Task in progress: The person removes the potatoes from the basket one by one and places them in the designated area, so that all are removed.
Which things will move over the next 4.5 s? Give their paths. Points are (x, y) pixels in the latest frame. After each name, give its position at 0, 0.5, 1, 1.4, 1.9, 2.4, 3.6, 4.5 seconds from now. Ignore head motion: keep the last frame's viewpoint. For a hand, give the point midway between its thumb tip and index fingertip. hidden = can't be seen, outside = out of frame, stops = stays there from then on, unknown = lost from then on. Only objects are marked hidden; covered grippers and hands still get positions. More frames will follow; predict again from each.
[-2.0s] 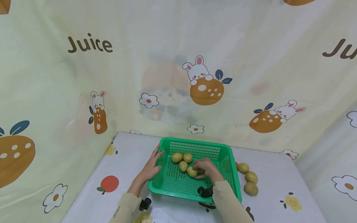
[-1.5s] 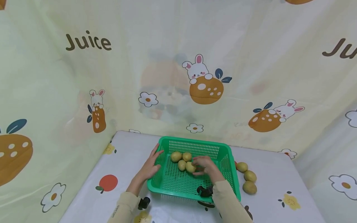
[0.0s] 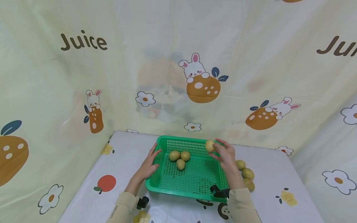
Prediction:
round yellow potato: (210, 146) (223, 148) (234, 156) (239, 163) (243, 170) (251, 179) (263, 190) (262, 189)
right hand: (219, 140) (232, 143) (241, 150) (246, 157) (250, 164) (258, 171) (270, 184) (274, 184)

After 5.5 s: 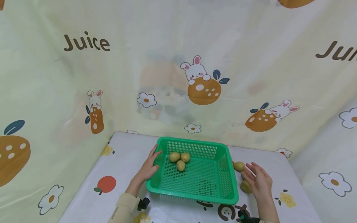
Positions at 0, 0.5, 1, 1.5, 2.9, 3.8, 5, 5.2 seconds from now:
right hand: (257, 161) (243, 154) (221, 150) (207, 153) (196, 162) (199, 155) (195, 154) (194, 154)

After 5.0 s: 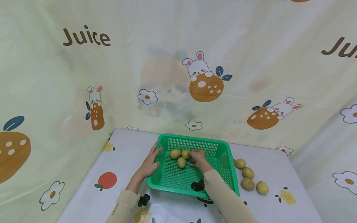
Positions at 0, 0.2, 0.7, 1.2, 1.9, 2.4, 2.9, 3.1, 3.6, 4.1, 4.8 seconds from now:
round golden potato: (186, 154) (186, 154) (185, 154) (187, 154) (189, 149) (192, 149) (171, 176) stops
right hand: (196, 151) (195, 151) (194, 151) (195, 151) (196, 145) (201, 146) (203, 148) (201, 149) (191, 154) (191, 156) (188, 156)

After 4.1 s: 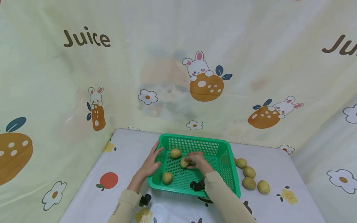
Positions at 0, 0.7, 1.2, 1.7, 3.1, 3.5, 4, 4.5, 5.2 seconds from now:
small oval potato: (184, 163) (182, 162) (186, 158) (196, 153) (237, 161) (246, 171) (250, 183) (250, 190) (248, 194)
right hand: (191, 156) (189, 156) (194, 152) (204, 148) (246, 158) (256, 167) (260, 181) (259, 186) (256, 188)

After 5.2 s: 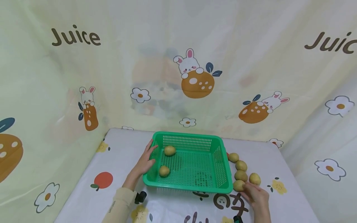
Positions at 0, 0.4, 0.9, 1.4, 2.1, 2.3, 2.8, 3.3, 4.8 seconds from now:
right hand: (247, 181) (252, 174) (243, 157) (234, 146) (205, 140) (197, 140) (187, 143) (182, 148) (174, 148)

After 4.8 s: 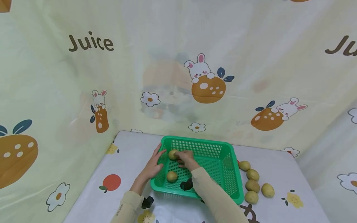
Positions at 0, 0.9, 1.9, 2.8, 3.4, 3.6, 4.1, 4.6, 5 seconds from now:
large oval potato: (173, 155) (172, 155) (187, 154) (197, 151) (216, 154) (224, 157) (239, 163) (255, 177) (260, 190)
right hand: (182, 153) (181, 153) (195, 152) (206, 150) (226, 154) (234, 157) (249, 164) (264, 179) (268, 190)

